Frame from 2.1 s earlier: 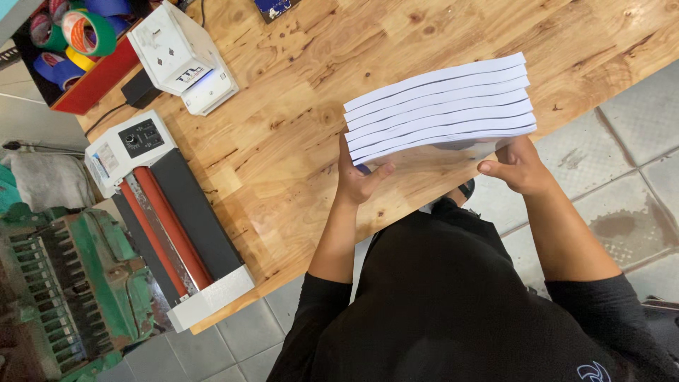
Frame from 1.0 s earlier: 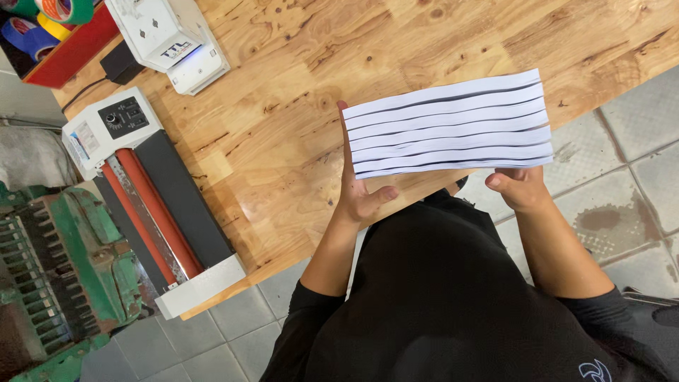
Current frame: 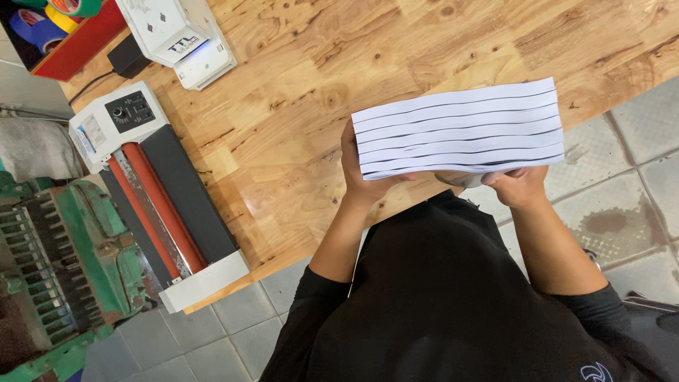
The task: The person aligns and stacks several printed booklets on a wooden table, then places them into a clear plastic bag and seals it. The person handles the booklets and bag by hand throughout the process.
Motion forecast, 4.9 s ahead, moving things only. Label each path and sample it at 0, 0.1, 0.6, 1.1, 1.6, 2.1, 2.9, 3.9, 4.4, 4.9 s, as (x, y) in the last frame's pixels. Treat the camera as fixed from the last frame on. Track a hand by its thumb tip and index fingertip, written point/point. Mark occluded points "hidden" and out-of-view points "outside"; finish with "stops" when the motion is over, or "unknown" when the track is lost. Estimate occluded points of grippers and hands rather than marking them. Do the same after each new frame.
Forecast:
left hand: (416, 179)/(363, 112) (417, 179)/(345, 118) (408, 198)/(351, 120) (398, 211)/(347, 123) (395, 203)/(345, 119) (389, 203)/(354, 122) (398, 176)/(366, 134) (385, 183)/(344, 144) (382, 185)/(343, 147) (383, 191)/(340, 145)
right hand: (485, 179)/(499, 126) (492, 173)/(503, 123) (488, 167)/(496, 128) (488, 165)/(500, 124) unknown

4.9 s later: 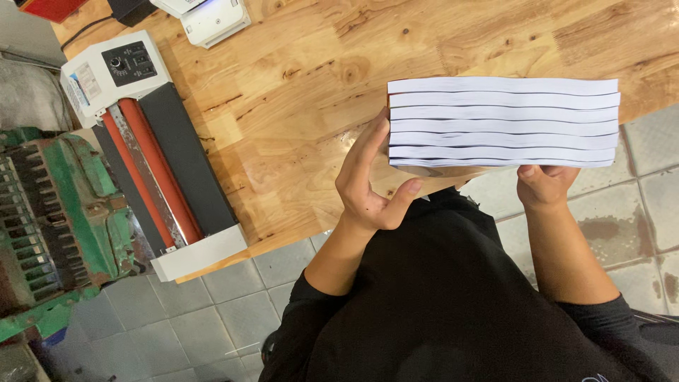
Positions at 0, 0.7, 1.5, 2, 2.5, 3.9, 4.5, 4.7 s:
stack of printed booklets: (503, 124) (498, 122) (495, 121) (495, 119) stops
left hand: (418, 174)/(382, 120) (400, 181)/(380, 123) (402, 183)/(363, 127) (407, 174)/(381, 124) (411, 168)/(380, 125) (444, 182)/(383, 78) (427, 193)/(384, 90) (438, 186)/(384, 71)
right hand: (523, 166)/(550, 116) (519, 163)/(542, 118) (519, 162)/(551, 113) (517, 160)/(541, 115) (519, 156)/(538, 119) (515, 152)/(528, 128) (516, 155)/(528, 139) (514, 157)/(525, 142)

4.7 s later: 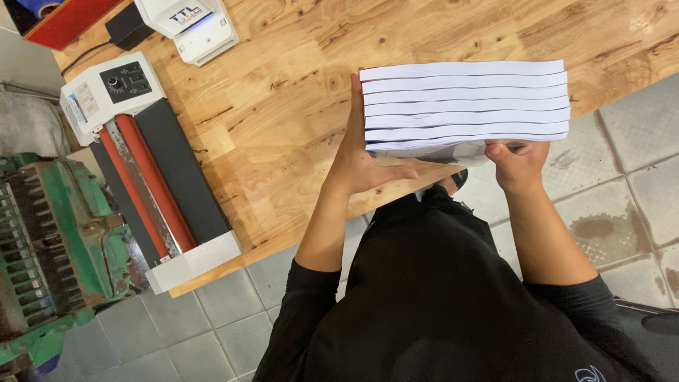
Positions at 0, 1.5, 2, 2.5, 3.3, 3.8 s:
stack of printed booklets: (465, 108) (459, 111) (594, 91) outside outside outside
left hand: (419, 180)/(356, 77) (418, 152)/(391, 107) (547, 67)/(518, 59) outside outside outside
right hand: (488, 146)/(497, 131) (470, 153)/(501, 107) (627, 67)/(628, 70) outside outside outside

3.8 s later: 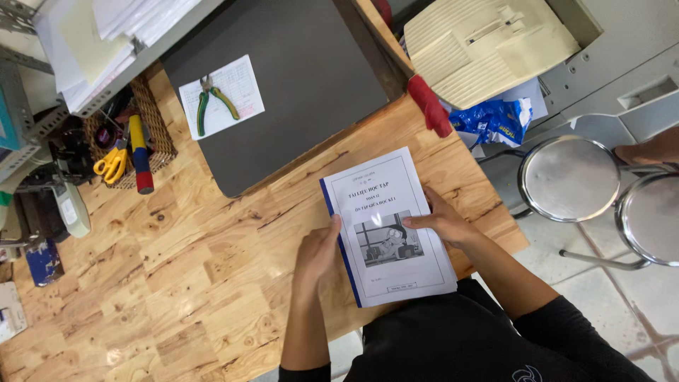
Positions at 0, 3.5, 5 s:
stack of printed booklets: (388, 227) (406, 246) (406, 246)
left hand: (337, 216)/(338, 241) (193, 304)/(181, 300) (282, 336)/(276, 322)
right hand: (405, 223)/(406, 192) (467, 253)/(465, 239) (297, 295)/(297, 276)

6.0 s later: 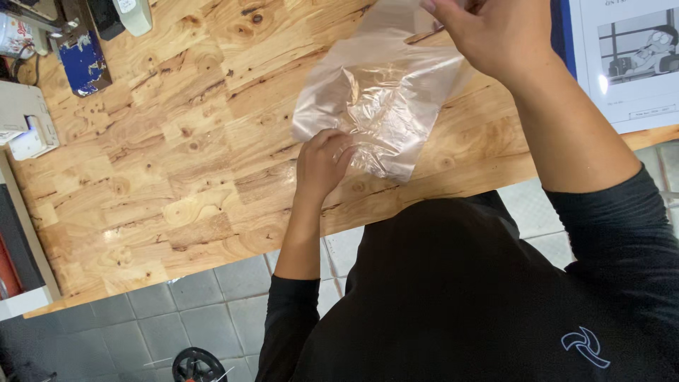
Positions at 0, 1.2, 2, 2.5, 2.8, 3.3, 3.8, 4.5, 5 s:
clear plastic bag: (377, 95) (391, 96) (377, 101) (355, 64) (351, 73) (361, 100) (408, 76) (471, 98) (553, 356)
left hand: (355, 147)/(350, 140) (404, 93)/(403, 90) (334, 109)/(326, 110) (211, 75)/(206, 88) (264, 58)/(263, 60) (343, 68)/(319, 52) (337, 86)/(289, 38) (378, 95)/(377, 84) (564, 303)/(561, 291)
right hand: (429, 5)/(447, 13) (394, 18)/outside (449, 69)/(452, 73) (516, 45)/(520, 50) (456, 90)/(476, 69) (422, 57)/(428, 43) (546, 58)/(546, 51) (553, 189)/(577, 180) outside

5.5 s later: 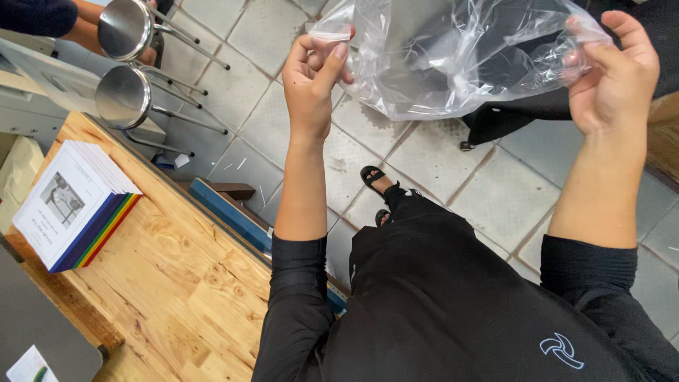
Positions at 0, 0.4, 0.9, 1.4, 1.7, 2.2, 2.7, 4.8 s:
stack of printed booklets: (74, 204) (74, 204) (74, 204) (74, 204) (74, 204) hidden hidden (185, 168)
clear plastic bag: (451, 55) (570, 57) (667, 72) (573, 26) (544, 94) (282, 230) (165, 299) (181, 287)
left hand: (340, 53)/(330, 54) (477, 20)/(459, 11) outside unknown
right hand: (589, 54)/(604, 29) outside outside outside outside (361, 140)/(351, 114) (121, 201)/(127, 202) (155, 128)/(171, 131)

